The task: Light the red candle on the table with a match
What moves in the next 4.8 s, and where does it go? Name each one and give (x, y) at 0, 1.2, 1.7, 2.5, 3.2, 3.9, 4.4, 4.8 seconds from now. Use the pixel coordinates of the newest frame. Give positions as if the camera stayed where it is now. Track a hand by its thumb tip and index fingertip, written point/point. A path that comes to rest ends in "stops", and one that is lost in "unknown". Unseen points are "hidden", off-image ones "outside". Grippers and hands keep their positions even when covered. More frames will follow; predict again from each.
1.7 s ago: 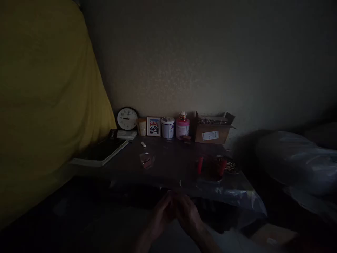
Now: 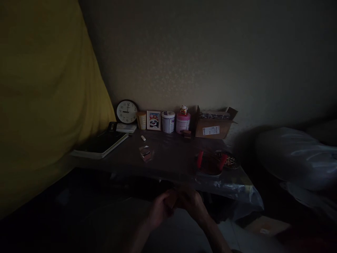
small brown matchbox: (171, 200) (170, 205) (170, 204) (171, 207) (171, 208) (170, 208) (170, 206) (170, 202)
left hand: (171, 192)/(175, 190) (170, 195)/(178, 198) (169, 195)/(175, 196) (171, 196)/(179, 200) (171, 196)/(179, 202) (172, 196)/(179, 203) (173, 193)/(179, 197) (170, 191)/(175, 188)
right hand: (181, 192)/(177, 193) (180, 198)/(178, 202) (179, 196)/(176, 198) (181, 200)/(179, 203) (180, 201)/(179, 205) (181, 201)/(179, 204) (182, 200)/(179, 206) (182, 198)/(177, 199)

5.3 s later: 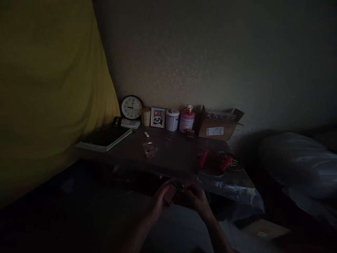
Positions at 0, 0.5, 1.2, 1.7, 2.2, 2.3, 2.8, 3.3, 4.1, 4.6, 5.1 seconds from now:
small brown matchbox: (170, 195) (169, 192) (170, 191) (170, 191) (171, 191) (171, 191) (171, 192) (170, 194) (170, 193) (171, 193) (174, 188)
left hand: (169, 185)/(172, 179) (168, 183)/(172, 178) (168, 183)/(170, 178) (169, 183)/(170, 178) (169, 183)/(172, 179) (170, 183)/(172, 180) (168, 183)/(171, 183) (167, 184)/(167, 183) (167, 184)/(167, 182) (167, 182)/(171, 187) (175, 187)/(176, 182)
right hand: (184, 187)/(184, 189) (178, 188)/(178, 190) (175, 193)/(175, 181) (172, 198)/(174, 179) (173, 198)/(176, 178) (173, 199)/(175, 178) (172, 200)/(174, 181) (172, 200)/(173, 189) (172, 201)/(173, 190) (174, 197)/(174, 188) (179, 190)/(178, 184)

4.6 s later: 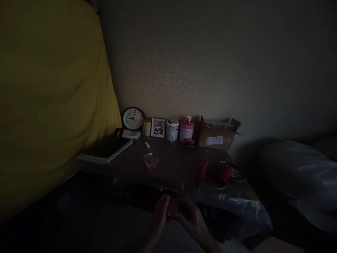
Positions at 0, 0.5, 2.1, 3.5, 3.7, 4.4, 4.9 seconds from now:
small brown matchbox: (172, 208) (175, 202) (175, 198) (174, 202) (174, 203) (174, 208) (174, 216)
left hand: (168, 195)/(172, 201) (177, 201)/(177, 195) (173, 198)/(175, 193) (173, 204)/(176, 199) unknown
right hand: (175, 212)/(175, 202) (180, 205)/(179, 198) (194, 191)/(190, 190) (183, 199)/(180, 201) (182, 200)/(179, 202) (183, 205)/(179, 207) (182, 215)/(179, 213)

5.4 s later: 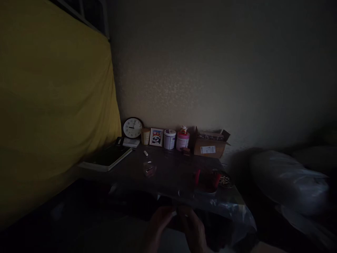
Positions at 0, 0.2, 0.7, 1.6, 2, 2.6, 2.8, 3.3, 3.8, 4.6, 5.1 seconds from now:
small brown matchbox: (173, 213) (173, 209) (175, 209) (178, 211) (177, 210) (177, 210) (177, 209) (177, 210) (178, 208) (157, 207) (158, 208)
wooden match: hidden (182, 211) (186, 213) (185, 211) (184, 211) (184, 210) (184, 210) (184, 211) (185, 209) (209, 195) (207, 189)
left hand: (172, 211)/(174, 209) (173, 208)/(174, 206) (176, 206)/(175, 207) (177, 210)/(180, 205) (176, 211)/(179, 205) (177, 209)/(180, 205) (176, 210)/(179, 206) (176, 210)/(179, 206) (177, 207)/(179, 204) (152, 207)/(155, 205) (153, 210)/(156, 207)
right hand: (182, 213)/(178, 212) (186, 212)/(182, 210) (192, 215)/(187, 211) (190, 213)/(187, 211) (190, 214)/(186, 212) (190, 213)/(185, 210) (190, 214)/(185, 211) (190, 214)/(186, 211) (193, 212)/(188, 210) (213, 197)/(210, 196) (212, 193)/(210, 190)

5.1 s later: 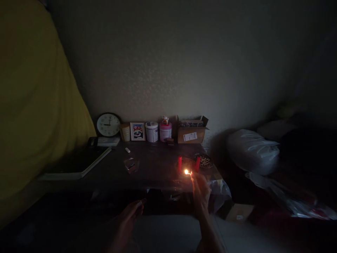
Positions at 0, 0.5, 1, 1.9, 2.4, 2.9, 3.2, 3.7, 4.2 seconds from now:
wooden match: (189, 174) (187, 169) (186, 162) (184, 156) (183, 156) (182, 156) (183, 157) (187, 154) (183, 156)
right hand: (193, 177)/(191, 174) (191, 171)/(191, 171) (191, 164)/(190, 165) (188, 158)/(187, 158) (187, 157)/(186, 158) (186, 157)/(185, 158) (187, 158)/(185, 159) (192, 155)/(190, 157) (188, 157)/(186, 158)

